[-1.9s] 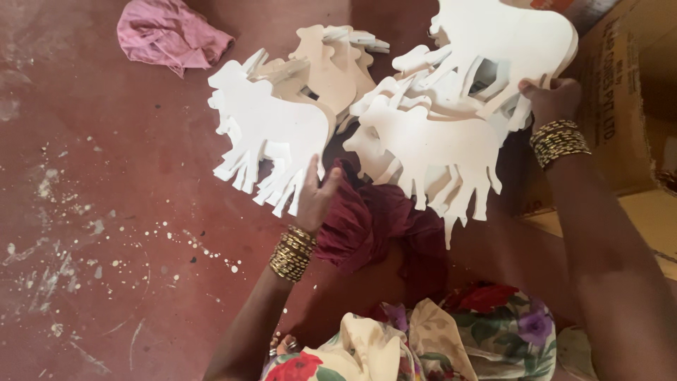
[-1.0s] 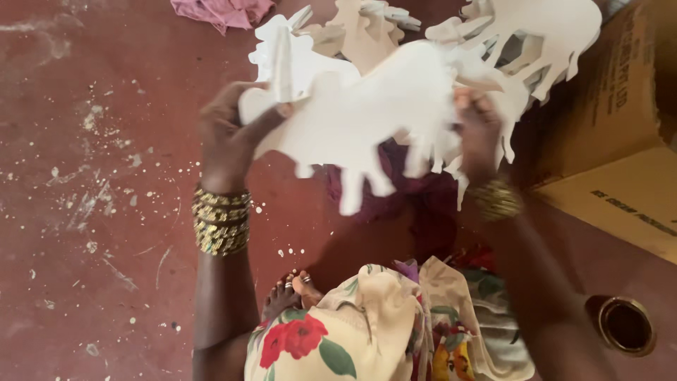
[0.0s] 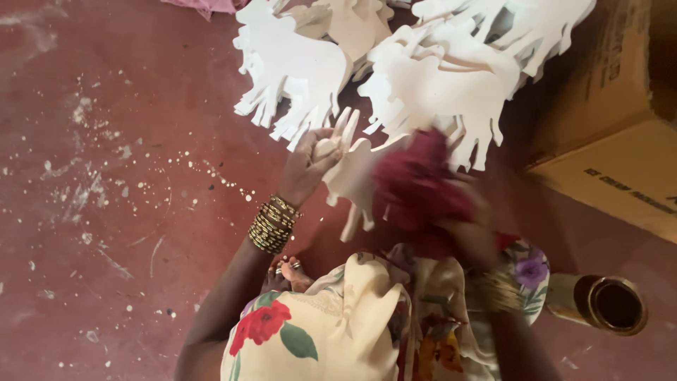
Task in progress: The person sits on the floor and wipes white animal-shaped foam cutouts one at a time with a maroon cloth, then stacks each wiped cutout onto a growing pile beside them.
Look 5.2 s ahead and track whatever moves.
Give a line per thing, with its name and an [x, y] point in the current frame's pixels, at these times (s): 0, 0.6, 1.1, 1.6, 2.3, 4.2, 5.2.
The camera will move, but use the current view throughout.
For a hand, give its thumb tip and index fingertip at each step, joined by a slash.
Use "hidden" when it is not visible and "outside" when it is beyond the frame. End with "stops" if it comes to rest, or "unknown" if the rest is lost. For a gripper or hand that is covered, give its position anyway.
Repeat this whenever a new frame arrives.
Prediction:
maroon cloth: [421, 188] [396, 174] [420, 158] [389, 175] [366, 184] [394, 176] [344, 217]
white foam cow cutout: [354, 175] [352, 168] [373, 175] [342, 173] [353, 133] hidden [323, 112]
left hand: [343, 153]/[335, 134] [338, 157]/[333, 132] [351, 170]/[351, 150] [338, 163]/[332, 144] [338, 136]/[371, 134] [301, 51]/[284, 32] [275, 93]/[277, 72]
right hand: [433, 222]/[436, 184] [392, 175]/[405, 142] [440, 152]/[422, 124] [373, 187]/[390, 143] [370, 212]/[364, 159] [418, 62]/[439, 23] [357, 199]/[388, 148]

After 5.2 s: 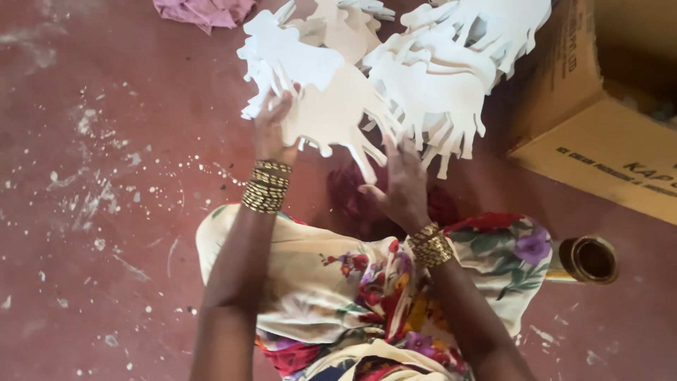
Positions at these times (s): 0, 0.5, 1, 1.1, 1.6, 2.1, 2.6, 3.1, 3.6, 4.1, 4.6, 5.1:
maroon cloth: [358, 201] [358, 201] [358, 201] [358, 201] [367, 197] [376, 204] [361, 204] [375, 206] [425, 155] [373, 210] [374, 184] [374, 184]
white foam cow cutout: [330, 111] [397, 101] [344, 79] [322, 75] [351, 82] [343, 76] [344, 70] [348, 79] [377, 161] [324, 89] [300, 83] [277, 97]
left hand: [288, 96]/[286, 78] [301, 101]/[309, 96] [302, 110]/[320, 105] [288, 107]/[305, 102] [324, 113]/[332, 113] [319, 101]/[331, 102] [324, 106]/[328, 103] [325, 119]/[332, 110] [373, 172]/[375, 170] [313, 133]/[324, 130] [317, 144]/[316, 126] [244, 120]/[245, 116]
right hand: [363, 190]/[390, 141] [402, 141]/[388, 130] [420, 115]/[414, 118] [403, 142]/[403, 143] [367, 209]/[357, 183] [410, 214]/[411, 197] [353, 213]/[346, 170] [383, 190]/[377, 195] [432, 158]/[431, 149] [384, 232]/[376, 221] [331, 155]/[332, 127] [305, 139]/[301, 139]

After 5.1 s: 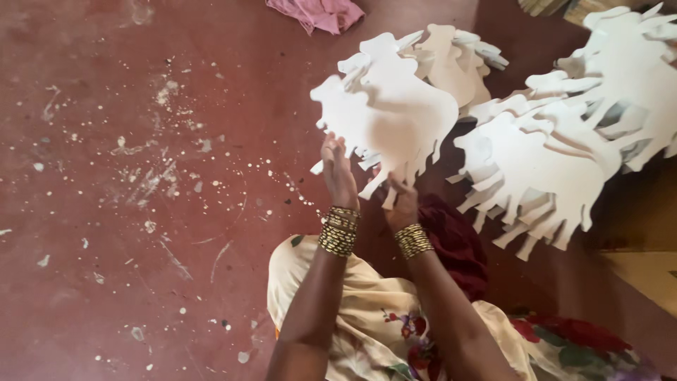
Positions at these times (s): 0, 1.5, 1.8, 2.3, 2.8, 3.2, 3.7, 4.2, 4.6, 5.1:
maroon cloth: [453, 243] [453, 243] [453, 243] [453, 243] [448, 251] [456, 262] [458, 213] [418, 237] [452, 232] [442, 234]
white foam cow cutout: [376, 125] [363, 138] stops
white foam cow cutout: [545, 164] [528, 171] [545, 191] [488, 194] [431, 165] [436, 187] [467, 198] [464, 202] [497, 213] [487, 206]
left hand: [334, 140]/[330, 132] [410, 183]/[405, 168] [428, 183]/[420, 158] [401, 186]/[401, 168] [388, 177]/[382, 155] [400, 189]/[392, 168] [402, 209]/[394, 197] [411, 206]/[406, 190] [441, 235]/[438, 208] [431, 211]/[428, 191]
right hand: [386, 173]/[379, 171] [548, 202]/[552, 200] [587, 221]/[592, 217] [555, 185]/[557, 176] [443, 206]/[449, 200] [479, 250]/[471, 243] [426, 209]/[456, 189] [407, 243]/[412, 233] [441, 227]/[452, 201] [434, 229]/[444, 209]

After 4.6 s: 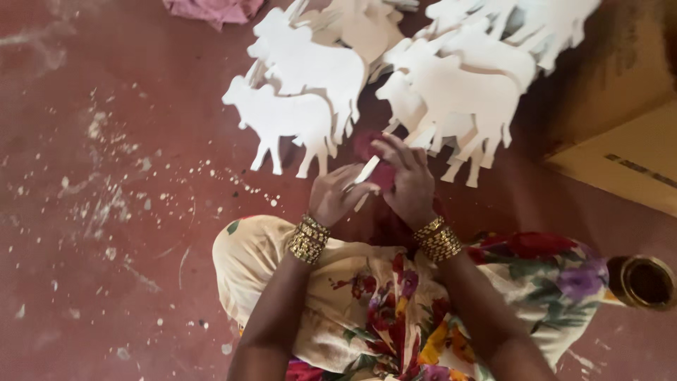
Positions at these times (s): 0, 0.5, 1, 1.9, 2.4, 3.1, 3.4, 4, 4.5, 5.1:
maroon cloth: [381, 178] [374, 183] [356, 211] [421, 224] [442, 212] [428, 164] [390, 203] stops
white foam cow cutout: [407, 146] [400, 143] [386, 157] [415, 167] [393, 148] [396, 138] [346, 102] [380, 92] [295, 85] [300, 93]
left hand: [376, 184]/[368, 160] [361, 164]/[357, 147] [340, 162]/[356, 145] [352, 148]/[329, 135] [341, 149]/[331, 167] [335, 159]/[338, 163] [300, 154]/[304, 148] [366, 161]/[359, 153] [309, 134]/[297, 133] [318, 138]/[313, 136]
right hand: [381, 178]/[380, 149] [374, 182]/[375, 160] [349, 215]/[349, 202] [424, 192]/[427, 188] [481, 182]/[498, 173] [418, 172]/[432, 154] [405, 224]/[411, 180] [365, 170]/[395, 148] [328, 139]/[322, 134] [337, 156]/[339, 157]

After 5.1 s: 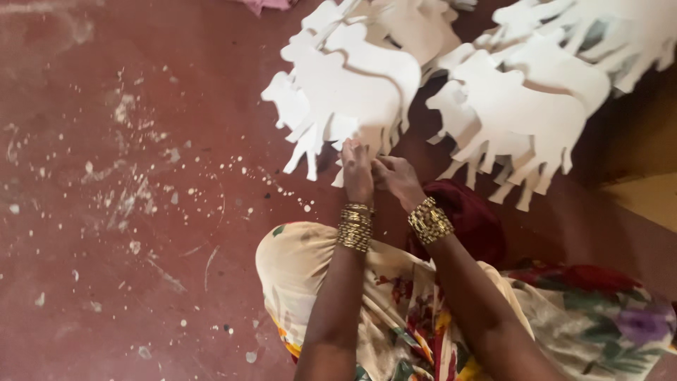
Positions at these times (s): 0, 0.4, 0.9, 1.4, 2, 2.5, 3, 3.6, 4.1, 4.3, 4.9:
maroon cloth: [468, 222] [466, 240] [453, 261] [468, 224] [457, 230] [457, 230] [457, 230] [434, 228] [427, 187] [478, 174] [540, 240]
white foam cow cutout: [524, 108] [524, 108] [524, 108] [524, 108] [522, 114] [533, 130] [436, 163] [408, 165] [477, 184] [430, 186] [475, 195]
left hand: [357, 141]/[348, 136] [377, 136]/[372, 134] [453, 171]/[446, 155] [418, 153]/[423, 148] [405, 152]/[413, 148] [450, 169]/[433, 140] [353, 165]/[366, 163] [371, 165]/[368, 160] [397, 181]/[395, 156] [381, 175]/[385, 151] [434, 198]/[434, 175]
right hand: [373, 160]/[374, 161] [452, 206]/[459, 180] [427, 239]/[417, 228] [475, 195]/[485, 185] [543, 140]/[551, 146] [610, 141]/[589, 149] [507, 131]/[499, 124] [449, 225]/[447, 202] [412, 207]/[443, 170] [476, 171]/[502, 146] [484, 241]/[518, 206]

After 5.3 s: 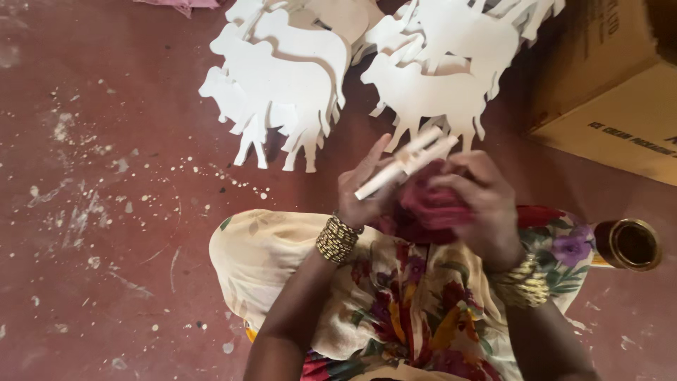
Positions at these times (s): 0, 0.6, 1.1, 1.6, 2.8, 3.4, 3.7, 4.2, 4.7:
maroon cloth: [432, 203] [399, 150] [393, 137] [382, 203] [405, 194] [417, 144] [379, 177] [481, 137] [413, 165]
white foam cow cutout: [407, 164] [354, 142] [351, 145] [331, 132] [343, 140] [353, 130] [310, 126] [362, 142] [358, 143]
left hand: [391, 175]/[379, 135] [351, 151]/[343, 125] [313, 139]/[310, 119] [275, 131]/[271, 109] [322, 144]/[354, 123] [325, 139]/[368, 126] [286, 141]/[342, 123] [361, 158]/[377, 143] [374, 170]/[376, 147]
right hand: [426, 186]/[423, 179] [394, 136]/[401, 123] [394, 135]/[399, 132] [392, 207]/[384, 190] [399, 191]/[405, 184] [407, 155]/[411, 137] [348, 181]/[355, 172] [468, 151]/[501, 131] [443, 136]/[434, 124]

